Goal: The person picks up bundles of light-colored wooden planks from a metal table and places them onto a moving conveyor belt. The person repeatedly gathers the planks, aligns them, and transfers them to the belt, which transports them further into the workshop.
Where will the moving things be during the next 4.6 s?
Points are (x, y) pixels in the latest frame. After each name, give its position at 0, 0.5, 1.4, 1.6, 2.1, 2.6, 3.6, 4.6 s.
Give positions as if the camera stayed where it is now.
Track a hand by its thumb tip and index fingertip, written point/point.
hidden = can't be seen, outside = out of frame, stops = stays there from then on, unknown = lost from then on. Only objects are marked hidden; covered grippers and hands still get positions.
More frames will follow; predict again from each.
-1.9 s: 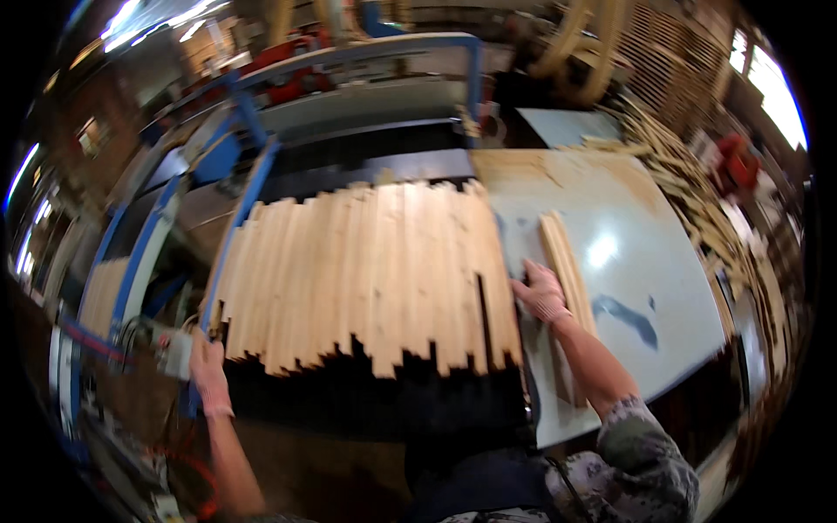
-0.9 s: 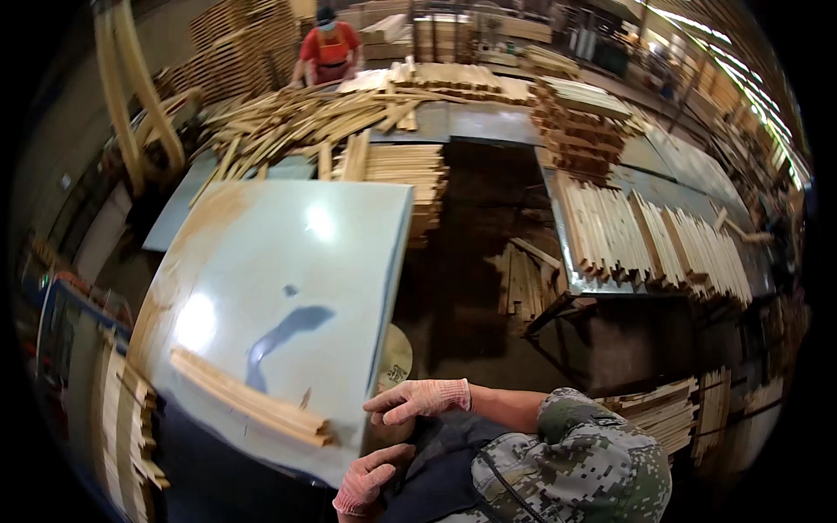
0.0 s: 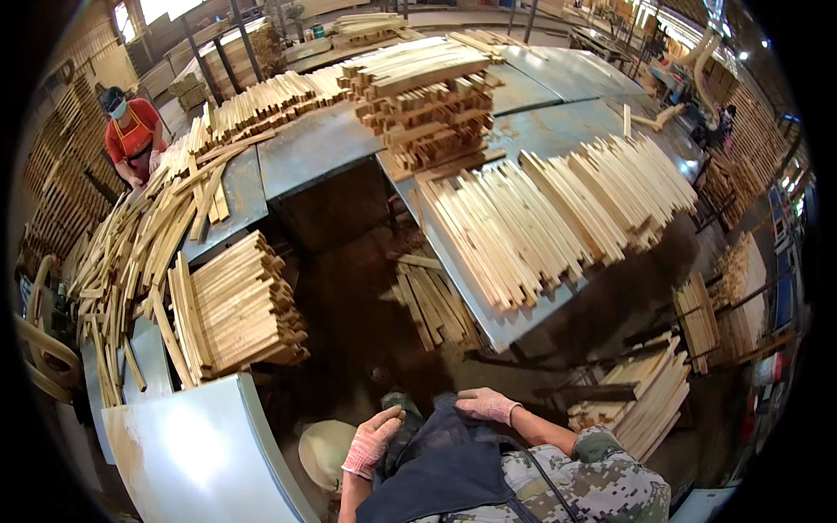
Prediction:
wide bundle of light wooden planks: (275, 97) (275, 97) (275, 97) (275, 97) (275, 97) (275, 97) (276, 91) (288, 120)
left hand: (398, 421)/(399, 409) (324, 305)/(329, 301) (312, 199)/(312, 200) (301, 188)/(301, 199) (277, 187)/(280, 201) (270, 138)/(263, 147) (259, 128)/(255, 133) (263, 140)/(262, 158)
right hand: (458, 405)/(460, 398) (430, 321)/(437, 323) (331, 196)/(333, 196) (329, 190)/(330, 192) (309, 156)/(314, 159) (315, 106)/(327, 95) (302, 104)/(309, 91) (318, 110)/(324, 120)

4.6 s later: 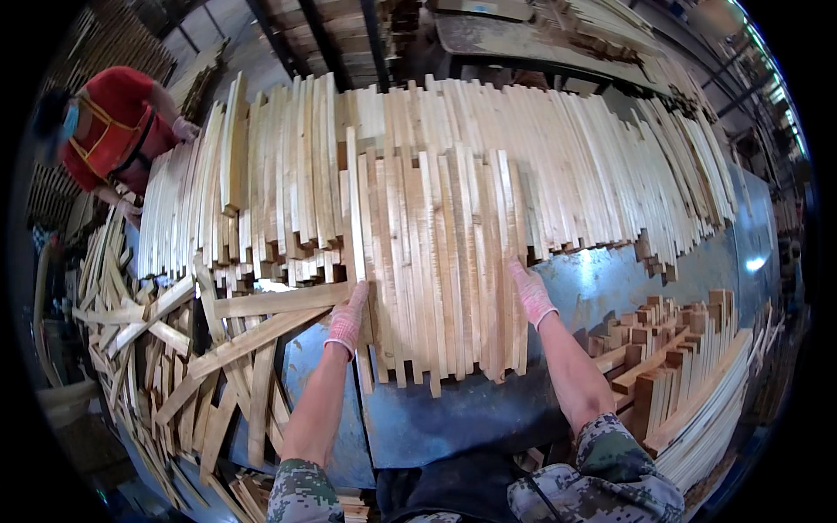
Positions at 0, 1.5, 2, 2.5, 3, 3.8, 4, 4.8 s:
wide bundle of light wooden planks: (438, 261) outside outside outside outside (356, 496) (362, 492) (338, 519)
left hand: (368, 289)/(360, 300) outside outside (387, 513)/(394, 506) (383, 522)/(392, 503) (391, 516)/(401, 497) (394, 512)/(405, 495) outside/(388, 520)
right hand: (509, 262)/(507, 269) (265, 500)/(262, 488) outside outside/(280, 505) outside/(279, 511) outside/(261, 520) (252, 511)/(234, 504) (254, 519)/(256, 506)

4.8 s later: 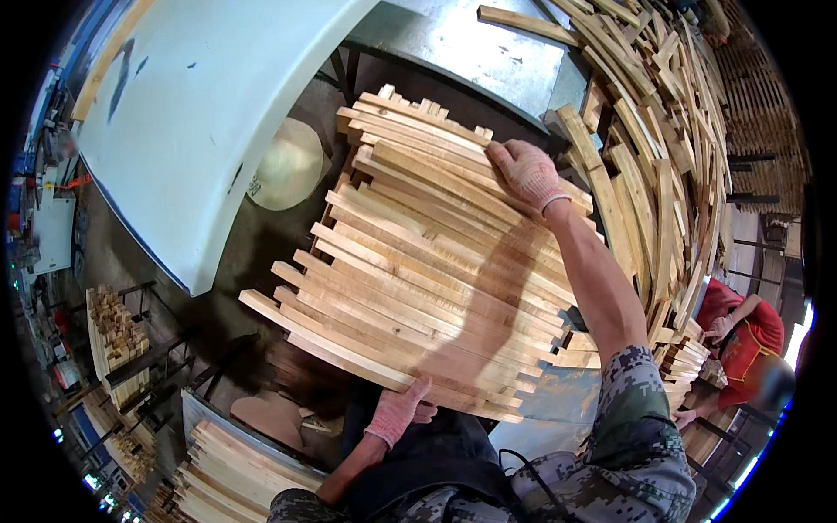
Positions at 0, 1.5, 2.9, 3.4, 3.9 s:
wide bundle of light wooden planks: (425, 288) (434, 277) (457, 292) stops
single light wooden plank: (451, 133) (466, 143) (511, 163) stops
left hand: (426, 377)/(421, 382) (357, 130)/(332, 130) (439, 295)/(438, 264) (542, 397)/(547, 380) (634, 387)/(656, 364)
right hand: (494, 147)/(502, 159) (495, 203)/(512, 147) (482, 313)/(517, 280) (560, 423)/(559, 419) (613, 431)/(608, 432)

